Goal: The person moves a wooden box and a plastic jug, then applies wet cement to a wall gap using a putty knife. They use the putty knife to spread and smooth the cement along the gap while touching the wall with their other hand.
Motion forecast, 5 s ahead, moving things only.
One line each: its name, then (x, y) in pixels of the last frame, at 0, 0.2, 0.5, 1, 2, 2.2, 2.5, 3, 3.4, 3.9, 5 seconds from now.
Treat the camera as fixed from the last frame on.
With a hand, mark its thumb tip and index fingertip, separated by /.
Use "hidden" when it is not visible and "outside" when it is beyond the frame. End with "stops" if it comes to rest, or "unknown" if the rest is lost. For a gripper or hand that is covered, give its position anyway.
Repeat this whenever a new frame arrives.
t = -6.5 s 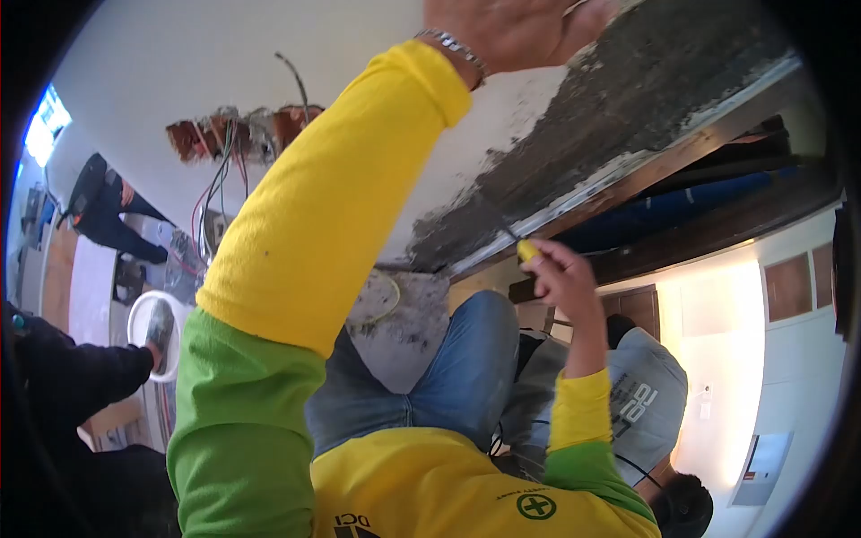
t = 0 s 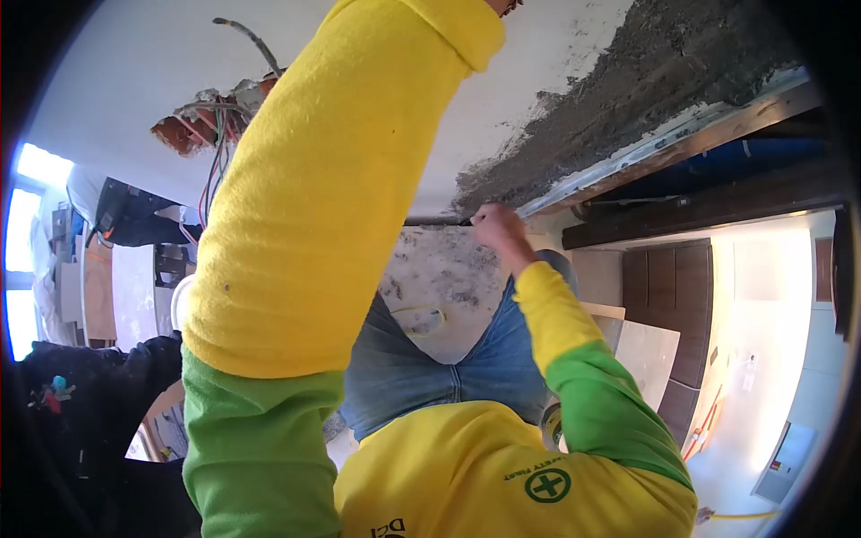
yellow-handled putty knife: hidden (502, 206) (517, 239) (548, 184) (706, 34) (677, 66) (727, 28) (726, 60) hidden (752, 118) hidden

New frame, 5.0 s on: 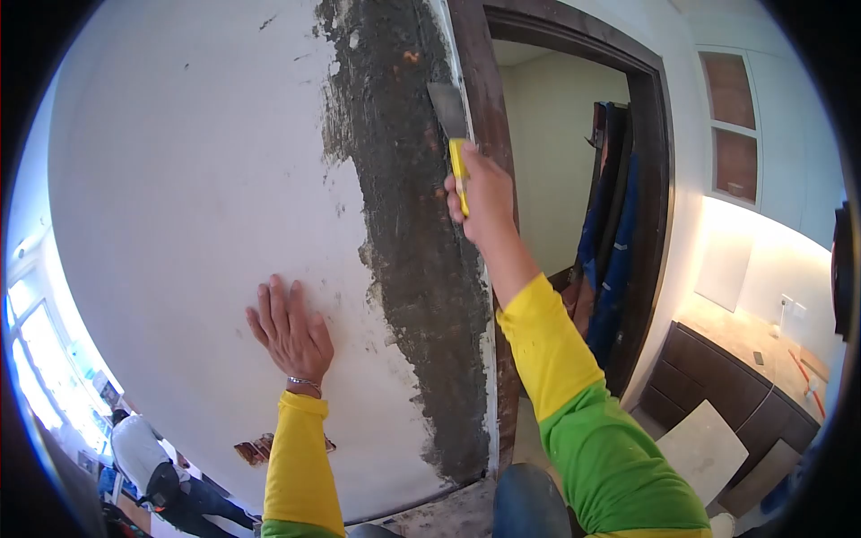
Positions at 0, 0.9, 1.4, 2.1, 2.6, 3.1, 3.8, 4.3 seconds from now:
yellow-handled putty knife: (456, 140) (448, 107) (453, 97) (435, 108) (448, 91) (472, 58) (452, 65) (432, 32)
right hand: (468, 151)/(457, 165) (459, 100)/(450, 123) (465, 93)/(454, 116) (450, 116)/(455, 120) (485, 92)/(490, 76) (500, 100)/(486, 60) (467, 102)/(461, 66) (440, 49)/(438, 32)

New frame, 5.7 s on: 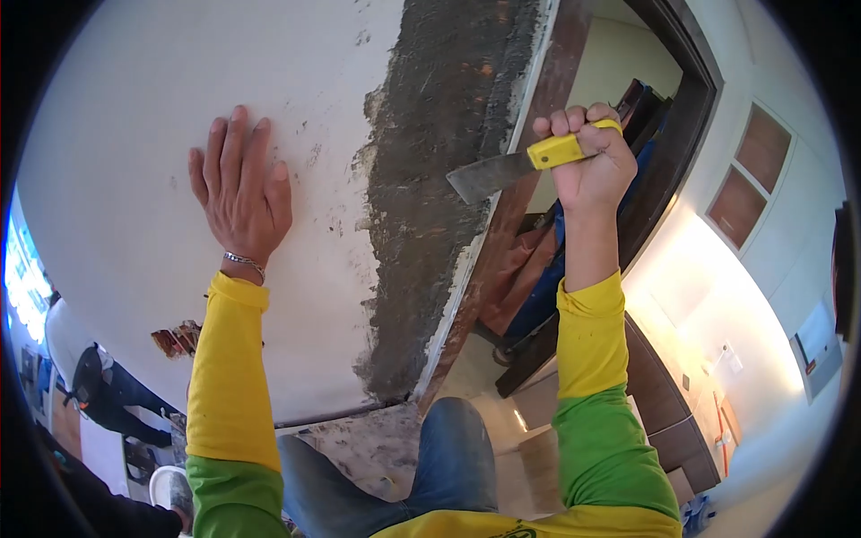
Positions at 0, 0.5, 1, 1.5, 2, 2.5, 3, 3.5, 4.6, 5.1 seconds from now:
yellow-handled putty knife: (530, 159) (498, 174) (494, 174) (507, 157) (489, 188) (464, 206) (467, 197) (456, 197) (448, 304) (449, 285)
right hand: (590, 118)/(597, 111) (517, 103)/(520, 119) (503, 99)/(508, 114) (529, 89)/(520, 93) (521, 119)/(530, 140) (456, 137)/(466, 151) (455, 137)/(463, 151) (439, 131)/(448, 146) (453, 321)/(449, 313) (455, 296)/(440, 298)

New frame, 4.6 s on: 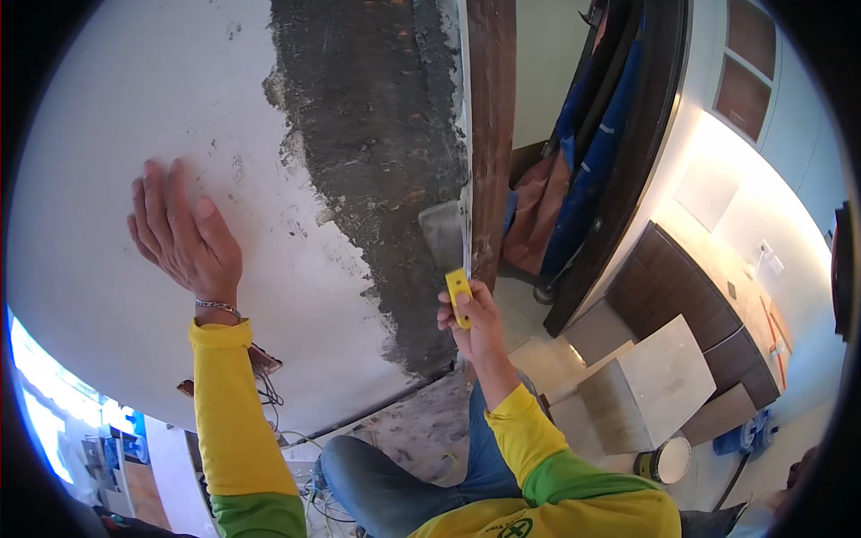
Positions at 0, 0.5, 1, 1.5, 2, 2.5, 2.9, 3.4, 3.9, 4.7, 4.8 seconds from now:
yellow-handled putty knife: (453, 272) (452, 248) (453, 250) (458, 273) (457, 244) (415, 246) (520, 257) (502, 172) (442, 107) (463, 132) (455, 136)
left hand: (202, 198)/(178, 158) (203, 193)/(180, 154) (207, 197)/(181, 158) (206, 195)/(179, 157) (203, 199)/(179, 159) (197, 199)/(173, 160) (191, 203)/(177, 176) (186, 211)/(169, 188) (187, 209)/(170, 187) (184, 208)/(166, 185) (167, 231)/(145, 208)
right hand: (463, 289)/(457, 280) (460, 259)/(446, 264) (459, 258)/(446, 261) (462, 286)/(455, 284) (456, 260)/(451, 264) (414, 268)/(417, 265) (530, 289)/(533, 264) (520, 90)/(523, 84) (400, 19)/(421, 30) (437, 52)/(452, 63) (427, 58)/(442, 68)

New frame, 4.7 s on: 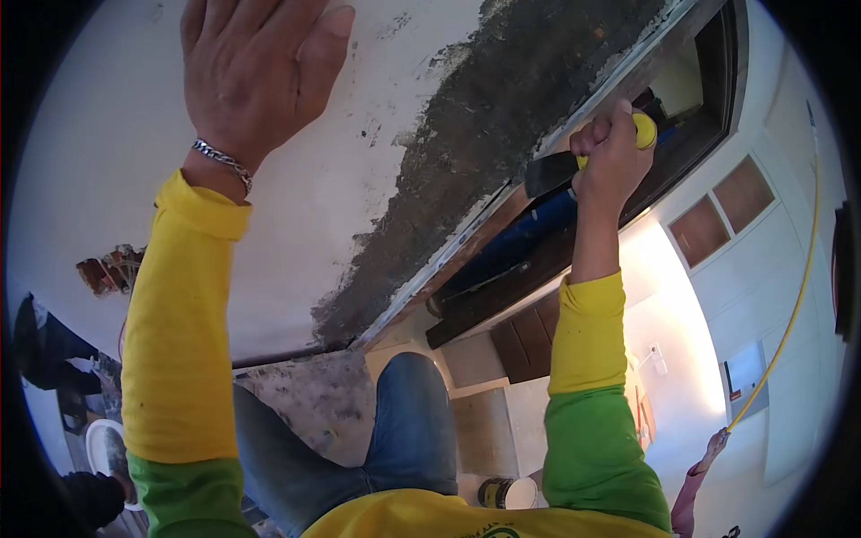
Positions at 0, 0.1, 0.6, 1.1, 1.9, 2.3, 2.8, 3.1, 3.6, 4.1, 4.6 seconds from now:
yellow-handled putty knife: (581, 160) (577, 159) (585, 186) (567, 170) (595, 167) (550, 210) (568, 186) (575, 200) (589, 160) (607, 125) (620, 125)
left hand: (336, 7)/outside (310, 6)/outside (314, 4)/outside unknown
right hand: (614, 100)/(611, 113) (609, 99)/(605, 111) (633, 145)/(624, 146) (538, 150)/(546, 150) (652, 130)/(642, 133) (604, 172)/(597, 173) (626, 148)/(611, 156) (640, 163)/(622, 169) (636, 109)/(625, 122) (686, 88)/(656, 83) (668, 89)/(661, 94)

